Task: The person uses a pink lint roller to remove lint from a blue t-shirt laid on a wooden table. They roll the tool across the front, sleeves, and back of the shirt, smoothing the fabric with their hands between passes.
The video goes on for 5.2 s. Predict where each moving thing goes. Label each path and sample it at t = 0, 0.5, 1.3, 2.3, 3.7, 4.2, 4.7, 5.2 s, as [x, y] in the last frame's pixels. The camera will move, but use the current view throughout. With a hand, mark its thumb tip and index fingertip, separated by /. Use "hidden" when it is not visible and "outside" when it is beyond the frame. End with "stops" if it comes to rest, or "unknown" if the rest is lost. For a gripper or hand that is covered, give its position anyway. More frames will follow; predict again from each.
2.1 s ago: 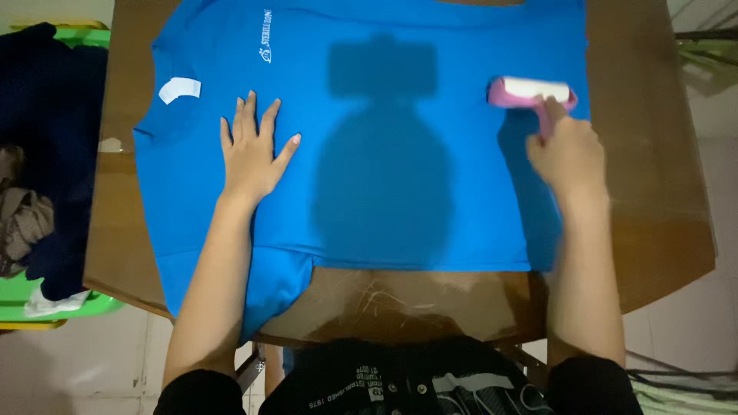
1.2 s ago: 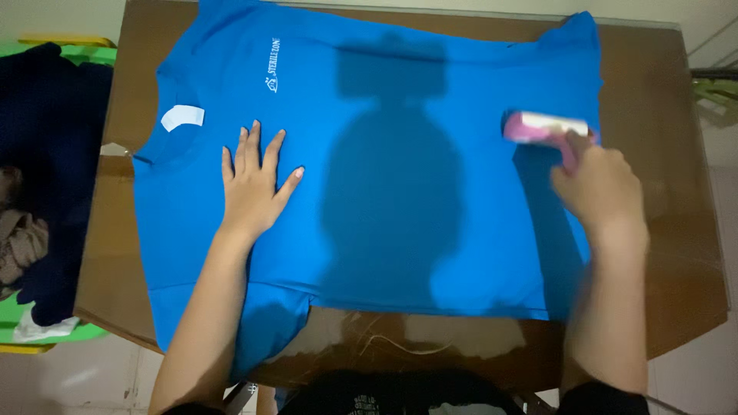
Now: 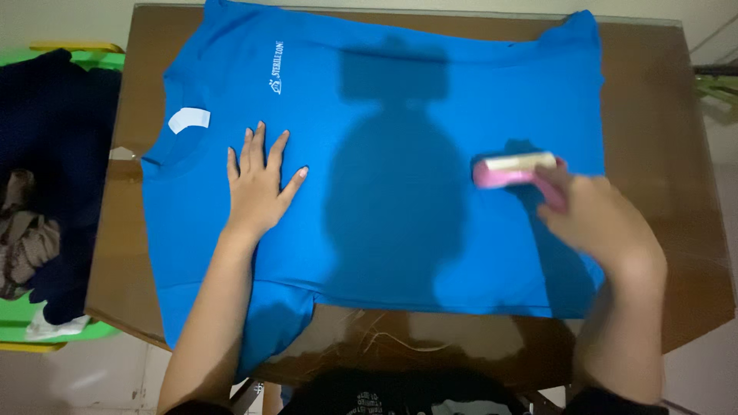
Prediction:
pink lint roller: [521, 173] [503, 149] [503, 140] [490, 195] [487, 195] [335, 172] [412, 170] [320, 164]
left hand: [306, 172]/[285, 134] [305, 172]/[285, 134] [304, 173]/[283, 135] [304, 172]/[283, 134] [281, 163]/[257, 128] [260, 160]/[248, 128] stops
right hand: [545, 211]/[537, 172] [528, 171]/[523, 141] [516, 181]/[513, 143] [510, 232]/[504, 200] [541, 209]/[495, 190] [389, 176]/[345, 167] [470, 176]/[422, 163] [372, 163]/[329, 157]

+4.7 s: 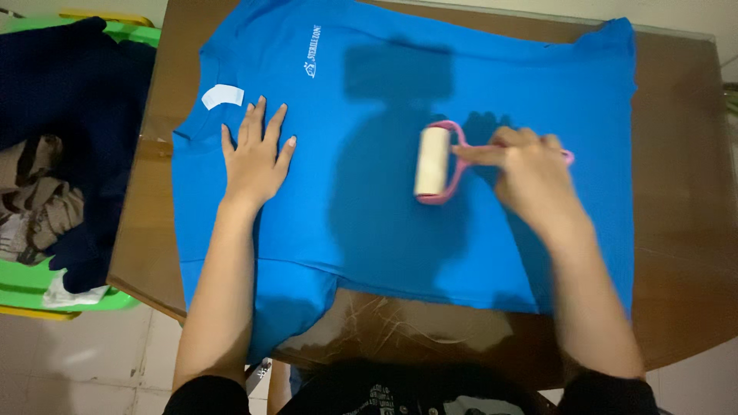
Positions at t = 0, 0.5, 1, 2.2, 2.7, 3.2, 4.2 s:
pink lint roller: [450, 160] [357, 148] [477, 153] [458, 81] [485, 125] [505, 84] [336, 49]
left hand: [293, 141]/[283, 107] [291, 141]/[283, 108] [292, 139]/[283, 106] [293, 141]/[284, 108] [293, 138]/[283, 105] [342, 86]/[336, 51] [254, 51]/[252, 24]
right hand: [509, 170]/[461, 154] [409, 150]/[368, 142] [540, 171]/[495, 146] [456, 117]/[469, 75] [524, 168]/[500, 126] [557, 108]/[524, 80] [378, 51]/[342, 38]

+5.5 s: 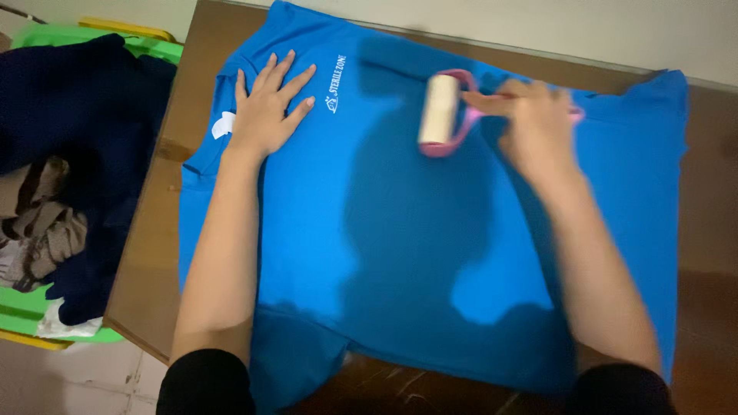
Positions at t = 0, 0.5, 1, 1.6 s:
pink lint roller: [455, 111] [540, 131] [399, 119] [578, 149]
right hand: [513, 130]/[470, 101] [606, 137]/[565, 130] [462, 130]/[412, 111] [650, 151]/[602, 144]

